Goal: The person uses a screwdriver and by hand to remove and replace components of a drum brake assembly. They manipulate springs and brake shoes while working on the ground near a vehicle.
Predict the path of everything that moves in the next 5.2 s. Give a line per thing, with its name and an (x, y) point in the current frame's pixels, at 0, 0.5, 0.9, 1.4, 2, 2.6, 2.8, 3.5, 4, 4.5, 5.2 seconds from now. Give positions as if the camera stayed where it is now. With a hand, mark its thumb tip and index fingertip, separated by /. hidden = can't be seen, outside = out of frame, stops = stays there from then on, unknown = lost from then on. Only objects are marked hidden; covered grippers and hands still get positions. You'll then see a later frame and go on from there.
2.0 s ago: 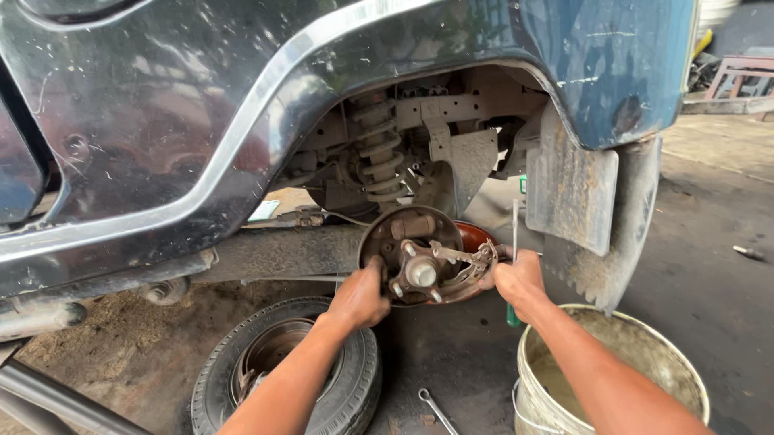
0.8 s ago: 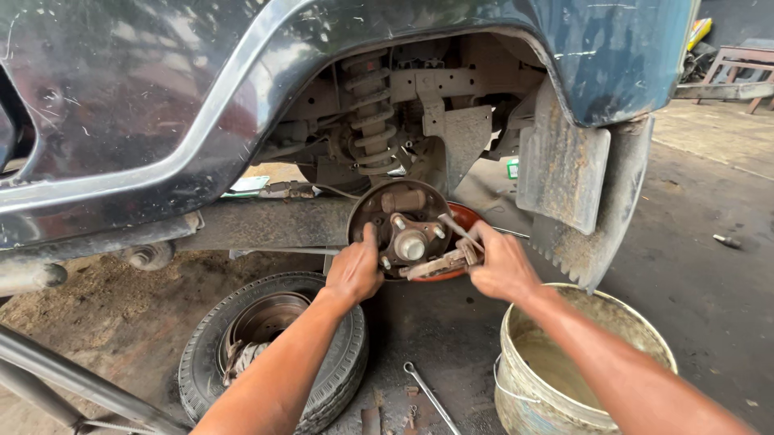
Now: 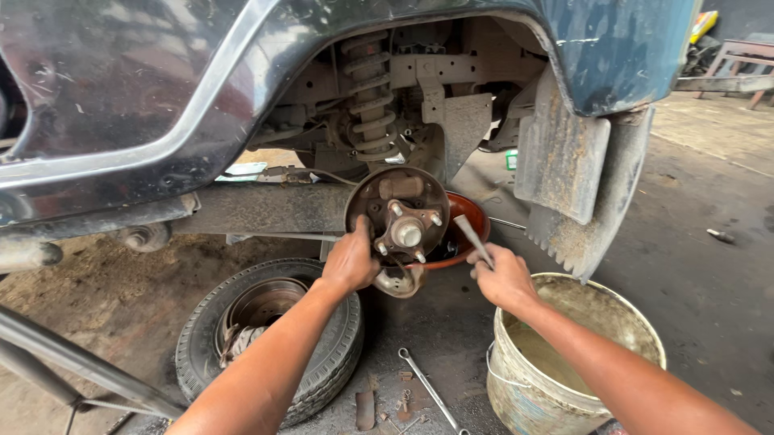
green-handled flat screwdriver: (491, 263) (436, 296) (425, 306) (431, 297) (429, 297) (427, 297) (426, 295) (433, 301) (426, 299) (430, 298) (419, 309)
rusty brake shoe with attached lever and strut: (402, 283) (387, 292) (385, 309) (396, 306) (398, 301) (396, 304) (396, 303) (401, 301) (398, 302) (399, 305) (400, 298)
parking brake cable with coil spring: (392, 256) (382, 264) (381, 272) (380, 264) (377, 262) (375, 260) (376, 261) (378, 259) (377, 262) (375, 263) (370, 259)
left hand: (367, 262)/(357, 215) (375, 271)/(363, 259) (396, 291)/(387, 288) (386, 271)/(378, 275) (390, 274)/(381, 277) (388, 277)/(379, 276) (387, 275)/(380, 277) (389, 272)/(378, 275) (389, 274)/(383, 279) (396, 270)/(382, 276) (389, 273)/(376, 277)
right hand: (480, 264)/(474, 260) (401, 298)/(411, 287) (390, 309)/(401, 308) (408, 306)/(414, 298) (398, 302)/(404, 290) (394, 301)/(403, 279) (393, 300)/(402, 279) (404, 285)/(411, 282) (408, 285)/(405, 287) (411, 283)/(409, 288) (410, 279)/(407, 284)

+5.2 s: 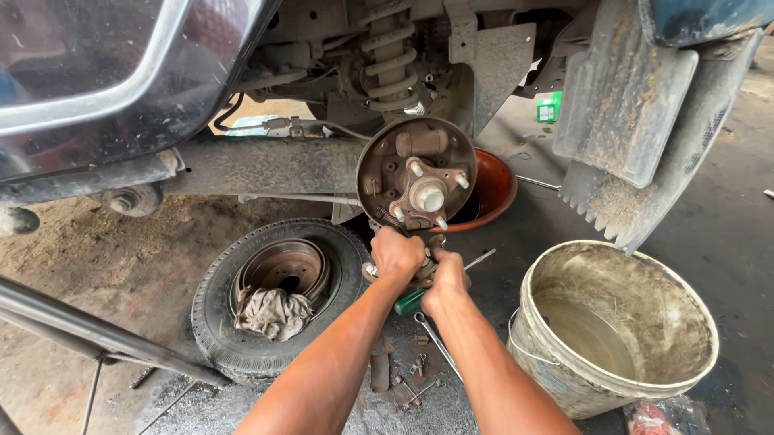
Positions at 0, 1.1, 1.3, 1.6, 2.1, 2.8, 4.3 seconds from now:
green-handled flat screwdriver: (445, 279) (506, 286) (487, 311) (485, 321) (477, 340) (468, 327) (457, 305)
rusty brake shoe with attached lever and strut: (424, 266) (491, 274) (449, 331) (444, 338) (437, 339) (451, 341) (432, 320)
parking brake cable with coil spring: (392, 224) (413, 234) (417, 224) stops
left hand: (412, 239)/(398, 242) (433, 259)/(407, 245) (437, 265)/(418, 269) (404, 348)/(401, 310) (401, 341)/(404, 330) (428, 309)/(406, 320) (407, 299)/(396, 333)
right hand: (436, 246)/(432, 251) (477, 279)/(496, 289) (456, 303)/(457, 306) (454, 302)/(455, 314) (450, 312)/(447, 326) (445, 296)/(436, 324) (446, 310)/(454, 302)

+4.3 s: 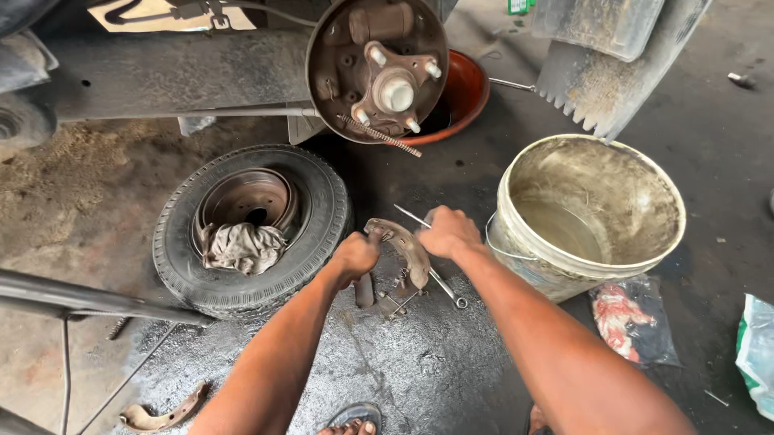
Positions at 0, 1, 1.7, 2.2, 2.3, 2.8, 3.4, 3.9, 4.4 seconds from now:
green-handled flat screwdriver: (432, 228) (417, 264) (416, 265) (414, 268) (414, 267) (413, 275) (408, 270) (408, 276) (390, 259)
rusty brake shoe with attached lever and strut: (406, 248) (412, 298) (407, 293) (409, 294) (409, 293) (405, 292) (402, 293) (402, 294) (375, 257)
left hand: (379, 229)/(370, 265) (382, 289)/(377, 296) (381, 285)/(382, 289) (384, 277)/(371, 291) (382, 277)/(372, 290) (378, 279)/(383, 302) (374, 281)/(374, 297) (371, 284)/(375, 307) (350, 266)/(364, 281)
right hand: (420, 234)/(428, 226) (425, 268)/(422, 261) (433, 268)/(414, 262) (431, 270)/(415, 264) (431, 271)/(416, 264) (440, 280)/(419, 274) (413, 273)/(413, 271) (421, 276)/(424, 281) (395, 264)/(402, 261)

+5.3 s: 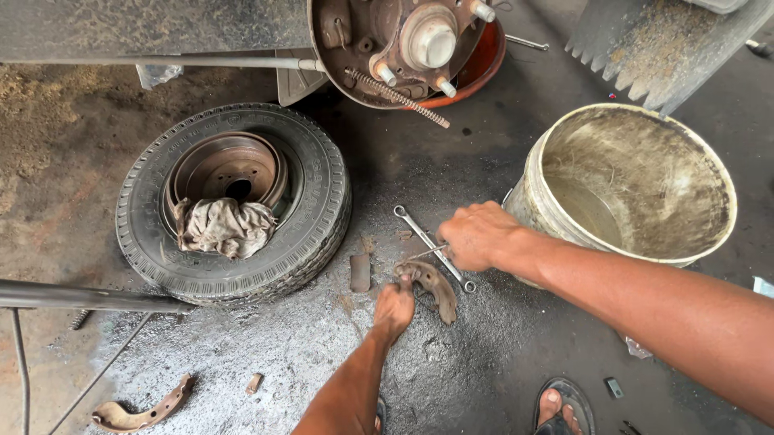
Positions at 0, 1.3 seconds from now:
rusty brake shoe with attached lever and strut: (434, 283) (421, 268)
left hand: (401, 272)/(404, 293) (385, 264)/(396, 286)

